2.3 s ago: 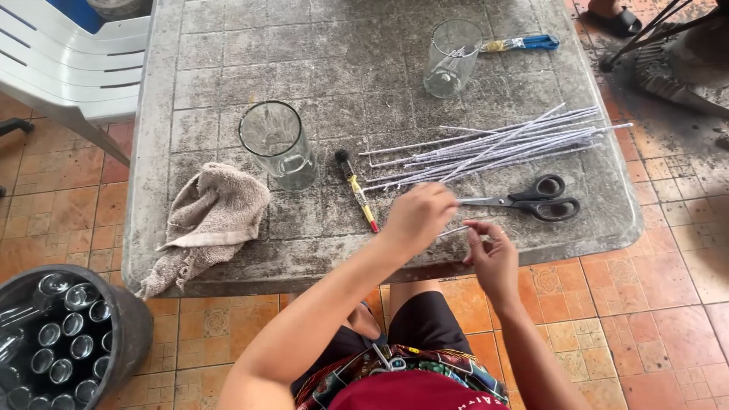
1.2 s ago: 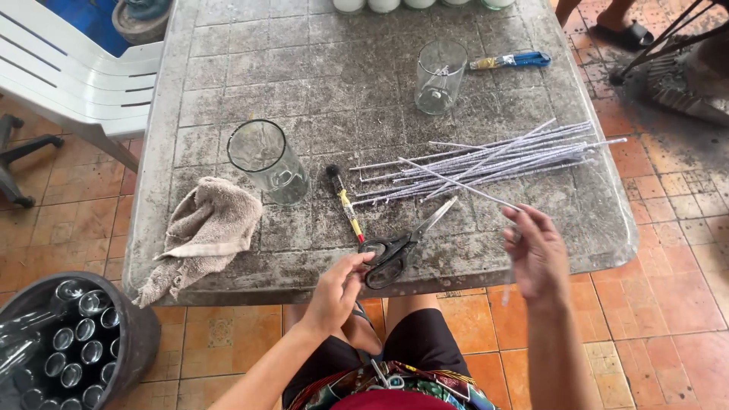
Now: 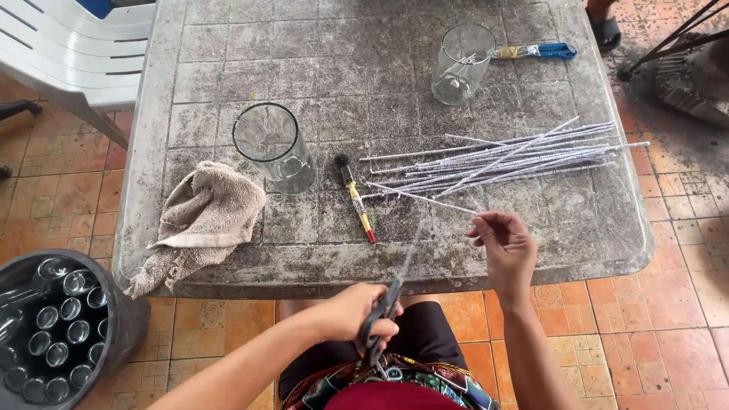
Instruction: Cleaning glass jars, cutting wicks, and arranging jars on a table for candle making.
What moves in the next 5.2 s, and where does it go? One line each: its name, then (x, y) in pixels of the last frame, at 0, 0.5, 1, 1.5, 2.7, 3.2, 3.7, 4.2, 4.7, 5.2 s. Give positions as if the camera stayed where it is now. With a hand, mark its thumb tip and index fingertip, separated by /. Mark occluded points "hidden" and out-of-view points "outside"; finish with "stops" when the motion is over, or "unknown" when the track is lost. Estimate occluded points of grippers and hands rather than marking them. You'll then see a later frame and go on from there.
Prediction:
black-handled scissors: (391, 296) (437, 260) (440, 251) (454, 232) stops
beige towel: (205, 222) (205, 222) (205, 222) (205, 222) (205, 222) (205, 222) (205, 222) (205, 222) (181, 193) (169, 152)
tall empty glass jar: (275, 147) (275, 147) (275, 147) (275, 147) (275, 147) (275, 147) (287, 158) (293, 191) (257, 194) (73, 109)
white wick piece: (467, 212) (461, 227) (499, 273) (453, 257) (319, 237) (322, 224) (338, 246) stops
white wick piece: hidden hidden (406, 183) (406, 183) (417, 143) hidden hidden hidden hidden hidden
left hand: (396, 331)/(397, 317) (436, 297)/(431, 285) (445, 278)/(432, 269) (462, 249)/(466, 254) (310, 240)/(305, 238) (326, 242)/(312, 231) (318, 183)/(238, 143) (275, 227)/(251, 166) (172, 219)/(169, 196) (47, 97)/(146, 125)
right hand: (477, 225)/(480, 218) (471, 234)/(474, 235) (491, 231)/(489, 224) (486, 212)/(483, 203) (449, 173)/(448, 174) (515, 176)/(515, 152) (379, 202)/(372, 190) (270, 229)/(309, 150) (213, 220)/(263, 158) outside

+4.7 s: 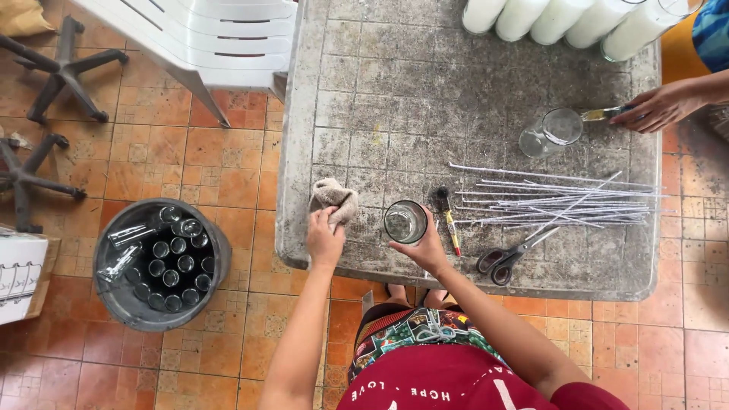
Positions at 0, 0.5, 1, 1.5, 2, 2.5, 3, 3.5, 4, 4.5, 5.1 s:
beige towel: (334, 203) (368, 201) (359, 187) (366, 213) (319, 206) (346, 206) stops
tall empty glass jar: (404, 223) (397, 225) (425, 222) (431, 199) (399, 216) (396, 234) stops
yellow and red brush: (449, 220) (449, 220) (449, 220) (449, 220) (449, 220) (449, 220) (452, 216) (547, 254) stops
white wick piece: (434, 251) (434, 251) (434, 251) (434, 251) (434, 251) (434, 251) (434, 251) (434, 251) (434, 251) (470, 247) hidden
left hand: (339, 226)/(338, 211) (344, 190)/(373, 196) (317, 189)/(351, 186) (363, 233)/(365, 208) (327, 223)/(329, 210) (347, 250)/(356, 228) (482, 255)/(465, 225) (545, 274)/(553, 259) (532, 229)/(533, 220) (469, 260)/(470, 258) (551, 181)/(547, 164)
right hand: (388, 244)/(415, 204) (378, 254)/(411, 198) (395, 248)/(439, 190) (444, 181)/(410, 200) (396, 219)/(413, 200) (396, 257)/(408, 214) (557, 257)/(576, 225) (601, 222)/(603, 175) (601, 224)/(597, 206) (593, 221)/(598, 202) (595, 235)/(592, 209)

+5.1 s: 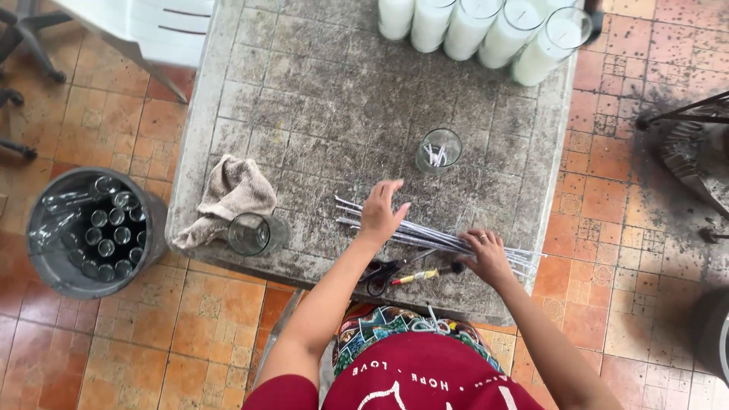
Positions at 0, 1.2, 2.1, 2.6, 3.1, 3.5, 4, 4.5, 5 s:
beige towel: (231, 197) (231, 197) (231, 197) (231, 197) (235, 191) (277, 104) (276, 128) (454, 163) (393, 126)
glass jar with wick scraps: (437, 151) (420, 160) (419, 193) (476, 195) (464, 208) (364, 226) (334, 235) (305, 243) (305, 243)
bundle of white wicks: (431, 236) (433, 230) (433, 230) (433, 230) (433, 230) (433, 230) (433, 230) (419, 225) (414, 226)
left hand: (407, 204)/(402, 186) (431, 178)/(399, 135) (420, 213)/(397, 170) (334, 210)/(329, 180) (241, 197)/(233, 159) (272, 101)/(257, 71) (300, 132)/(277, 119) (476, 170)/(473, 158) (421, 143)/(398, 134)
right hand: (458, 260)/(458, 235) (489, 233)/(484, 228) (409, 209)/(427, 168) (453, 211)/(483, 181) (434, 216)/(469, 190) (348, 246)/(354, 195) (333, 252)/(332, 204) (485, 262)/(482, 231) (480, 253)/(469, 232)

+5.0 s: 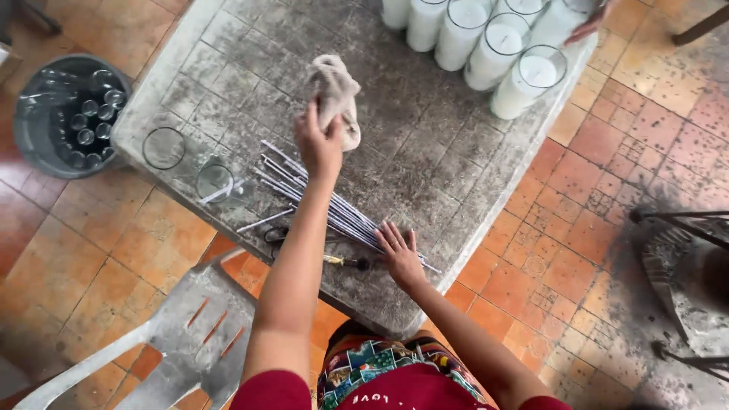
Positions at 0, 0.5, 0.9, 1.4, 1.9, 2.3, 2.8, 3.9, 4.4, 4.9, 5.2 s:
beige towel: (335, 100) (268, 235) (340, 166) (540, 198) (426, 178) stops
white candle in glass jar: (529, 82) (529, 82) (529, 82) (529, 82) (529, 82) (529, 81) (544, 69) (244, 83) (225, 81) stops
white candle in glass jar: (567, 19) (567, 19) (567, 19) (567, 19) (567, 19) (567, 19) outside (330, 111) (262, 107) (268, 106) (268, 106)
left hand: (337, 118)/(314, 100) (261, 247)/(245, 231) (315, 154)/(296, 135) (545, 207)/(548, 186) (430, 186)/(425, 166) (535, 110)/(512, 81) (579, 67)/(525, 63) (264, 79)/(217, 88) (243, 130)/(220, 126) (497, 69)/(453, 41) (527, 28)/(478, 24)
right hand: (380, 258)/(374, 232) (346, 217)/(346, 221) (395, 226)/(394, 204) (646, 277)/(657, 266) (557, 134)/(570, 105) (557, 87)/(554, 57) (575, 16)/outside (332, 135)/(323, 94) (266, 127)/(259, 80) (524, 78)/(530, 66) (518, 38)/(521, 11)

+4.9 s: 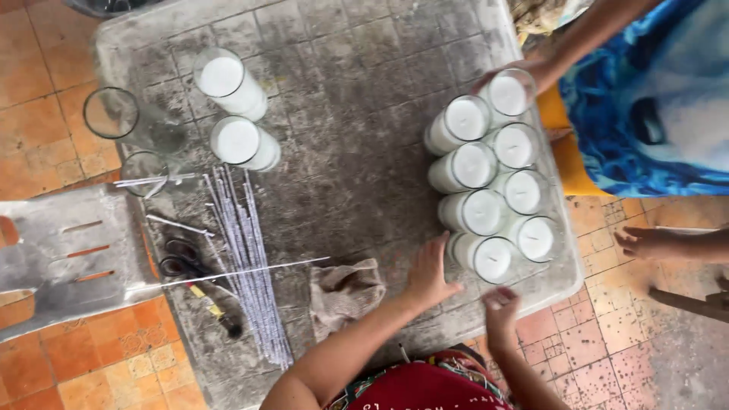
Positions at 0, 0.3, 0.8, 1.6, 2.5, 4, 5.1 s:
white candle in glass jar: (481, 255) (489, 262) (295, 222) (267, 209) stops
white candle in glass jar: (531, 237) (534, 241) (452, 262) (311, 135) (309, 94) (296, 128) (296, 128)
white candle in glass jar: (505, 95) (505, 95) (505, 95) (505, 95) (256, 19) (278, 70) (278, 70)
white candle in glass jar: (472, 212) (472, 212) (472, 212) (472, 212) hidden (478, 219) (316, 174)
white candle in glass jar: (519, 192) (519, 192) (519, 192) (519, 192) hidden (528, 199) (313, 252)
left hand: (463, 287)/(446, 234) (508, 284)/(472, 249) (311, 238)/(259, 231) (236, 292)/(211, 276) (252, 35)/outside (493, 248)/(460, 215) (317, 312)/(316, 299)
right hand: (486, 297)/(500, 289) (510, 258)/(530, 238) (434, 288)/(457, 246) (295, 171)/(325, 125) (298, 125)/(318, 80) (505, 228)/(538, 193) (303, 286)/(314, 231)

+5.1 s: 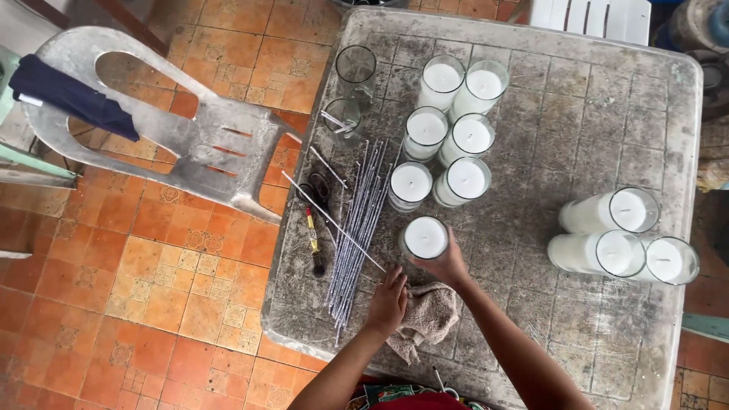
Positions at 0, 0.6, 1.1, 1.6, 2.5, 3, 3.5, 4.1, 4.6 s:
beige towel: (426, 319) (426, 319) (426, 319) (426, 319) (417, 310) (390, 366) (402, 357) (422, 338) (428, 371)
long white wick: (334, 222) (334, 231) (343, 240) hidden hidden hidden hidden hidden hidden
white candle in glass jar: (424, 240) (400, 232) stops
white candle in glass jar: (663, 261) (663, 261) (663, 261) (663, 261) (656, 264) (467, 308) (387, 284) stops
white candle in glass jar: (611, 212) (611, 212) (611, 212) (611, 212) (611, 212) (611, 212) (611, 212) (592, 225) (431, 284)
left hand: (404, 289)/(405, 279) (378, 267)/(363, 254) (353, 269)/(355, 258) (619, 298)/(600, 246) (469, 293)/(446, 268) (388, 391)/(403, 382) (383, 380)/(405, 368) (439, 362)/(449, 347) (433, 401)/(444, 392)
right hand: (410, 260)/(441, 223) (385, 253)/(418, 221) (505, 285)/(540, 275) (638, 318)/(687, 324) (621, 274)/(672, 268) (453, 331)/(468, 304) (400, 308)/(407, 265) (572, 238)/(624, 228) (426, 315)/(447, 271)

